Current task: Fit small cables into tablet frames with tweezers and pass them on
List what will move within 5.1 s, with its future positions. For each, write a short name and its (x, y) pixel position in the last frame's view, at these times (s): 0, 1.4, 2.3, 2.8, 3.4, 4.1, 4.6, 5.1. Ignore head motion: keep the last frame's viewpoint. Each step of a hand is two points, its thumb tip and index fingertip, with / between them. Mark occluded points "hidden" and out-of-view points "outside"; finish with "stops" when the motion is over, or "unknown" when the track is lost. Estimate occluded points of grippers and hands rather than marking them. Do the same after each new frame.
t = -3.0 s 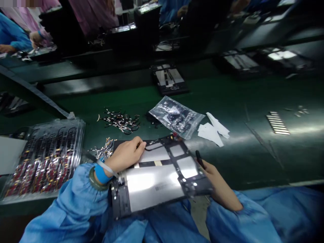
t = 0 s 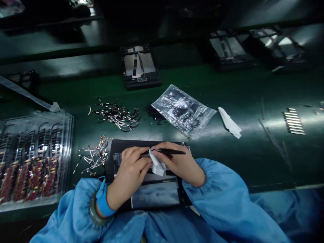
tablet frame with screen: (153, 179) (153, 179) (153, 179) (153, 179) (153, 179) (159, 181) (168, 179) (126, 127)
black foam mat: (149, 172) (149, 172) (149, 172) (149, 172) (149, 172) (149, 172) (149, 172) (159, 179)
black tweezers: (170, 151) (289, 157) (179, 156) (178, 159) (241, 171) (201, 172) (233, 171) (192, 172)
white wiping cloth: (157, 163) (224, 151) (217, 142) stops
left hand: (150, 161)/(152, 161) (151, 162)/(154, 161) (153, 165)/(155, 163) (153, 164)/(155, 163) (153, 150)/(152, 141) (151, 159)/(153, 141) (159, 148)/(144, 153) (175, 140)/(157, 161)
right hand: (155, 152)/(152, 152) (251, 151)/(253, 151) (164, 156)/(164, 154) (161, 157)/(161, 155) (221, 161)/(213, 157) (191, 173)/(191, 176) (219, 168)/(205, 169) (179, 173)/(186, 163)

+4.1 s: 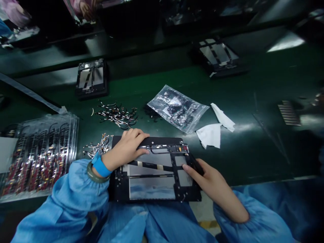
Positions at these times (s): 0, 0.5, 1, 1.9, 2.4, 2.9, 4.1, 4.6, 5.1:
tablet frame with screen: (154, 172) (160, 168) (121, 121) (122, 127) (123, 132) (162, 168) (93, 66) stops
tablet frame with screen: (91, 77) (91, 77) (91, 77) (91, 77) (91, 77) (91, 77) hidden (54, 48) (111, 125)
black foam mat: (153, 168) (153, 168) (155, 171) (157, 173) (156, 174) (154, 174) (94, 77) stops
black foam mat: (92, 92) (92, 92) (92, 92) (92, 92) (92, 92) (92, 92) hidden (58, 61) (111, 133)
black tweezers: (195, 164) (223, 161) (187, 165) (193, 164) (193, 165) (207, 163) (249, 55) (214, 118) (243, 126)
left hand: (148, 153)/(149, 137) (153, 140)/(140, 147) (165, 132)/(150, 151) unknown
right hand: (185, 165)/(187, 169) (209, 158)/(199, 162) (174, 166)/(182, 157) (176, 167)/(179, 162) (178, 166)/(178, 160) (212, 162)/(190, 153) (212, 45)/(204, 58) (202, 120)/(197, 119) (239, 118)/(213, 125)

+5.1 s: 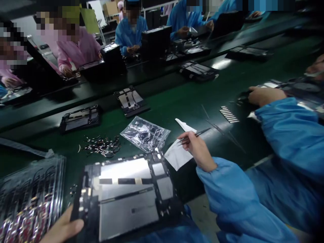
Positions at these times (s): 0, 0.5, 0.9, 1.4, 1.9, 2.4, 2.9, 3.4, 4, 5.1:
tablet frame with screen: (93, 156) (137, 200) stops
black foam mat: (94, 164) (137, 208) (140, 208) stops
black tweezers: (194, 136) (181, 138) (179, 138) (178, 139) (177, 143) (145, 161) (146, 159) (144, 162) (144, 163) hidden
bunch of small cables: hidden hidden hidden hidden hidden hidden hidden (37, 205) (39, 212) (62, 209)
right hand: (187, 131)/(178, 139) (168, 140)/(171, 139) (167, 138)/(169, 139) (166, 139)/(169, 140) (161, 143)/(166, 144) (135, 162)/(142, 166) (133, 162)/(139, 164) (131, 166)/(138, 166) (131, 167)/(137, 166) unknown

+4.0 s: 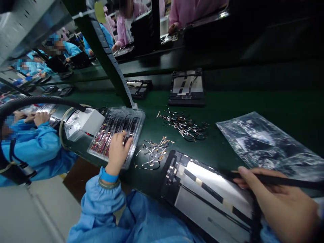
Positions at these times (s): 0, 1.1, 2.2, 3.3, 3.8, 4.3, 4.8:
black tweezers: (276, 180) hidden (216, 188) (166, 156) (169, 151) (188, 136) (233, 166)
bunch of small cables: (127, 138) (156, 151) (154, 146) (155, 143) (153, 144) (150, 146) (150, 146)
thin black flex cable: hidden (147, 139) (152, 127) (166, 129) (161, 128) (157, 125) (178, 143)
left hand: (131, 138)/(127, 134) (150, 142)/(150, 144) (155, 128)/(155, 131) (174, 134)/(176, 130) (167, 130)/(166, 126) (162, 128)/(162, 126) (184, 152)/(188, 150)

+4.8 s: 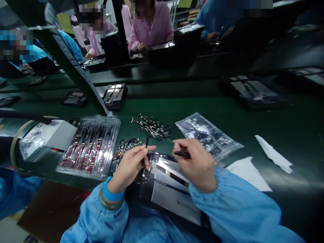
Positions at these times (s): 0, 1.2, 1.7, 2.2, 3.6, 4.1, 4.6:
tablet frame with screen: (175, 188) (175, 188) (175, 188) (175, 188) (175, 188) (175, 188) (180, 175)
black tweezers: (182, 154) (217, 168) (196, 179) (191, 181) (199, 188) (200, 188) (254, 218)
thin black flex cable: (147, 144) (192, 160) (189, 163) (188, 164) (191, 167) (193, 168) (193, 155)
left hand: (151, 151)/(155, 149) (99, 169)/(98, 169) unknown
right hand: (168, 148)/(164, 148) (192, 165)/(192, 167) (199, 172)/(189, 164) (195, 175)/(187, 167) (207, 180)/(198, 171) (212, 185)/(201, 174) (233, 198)/(232, 216)

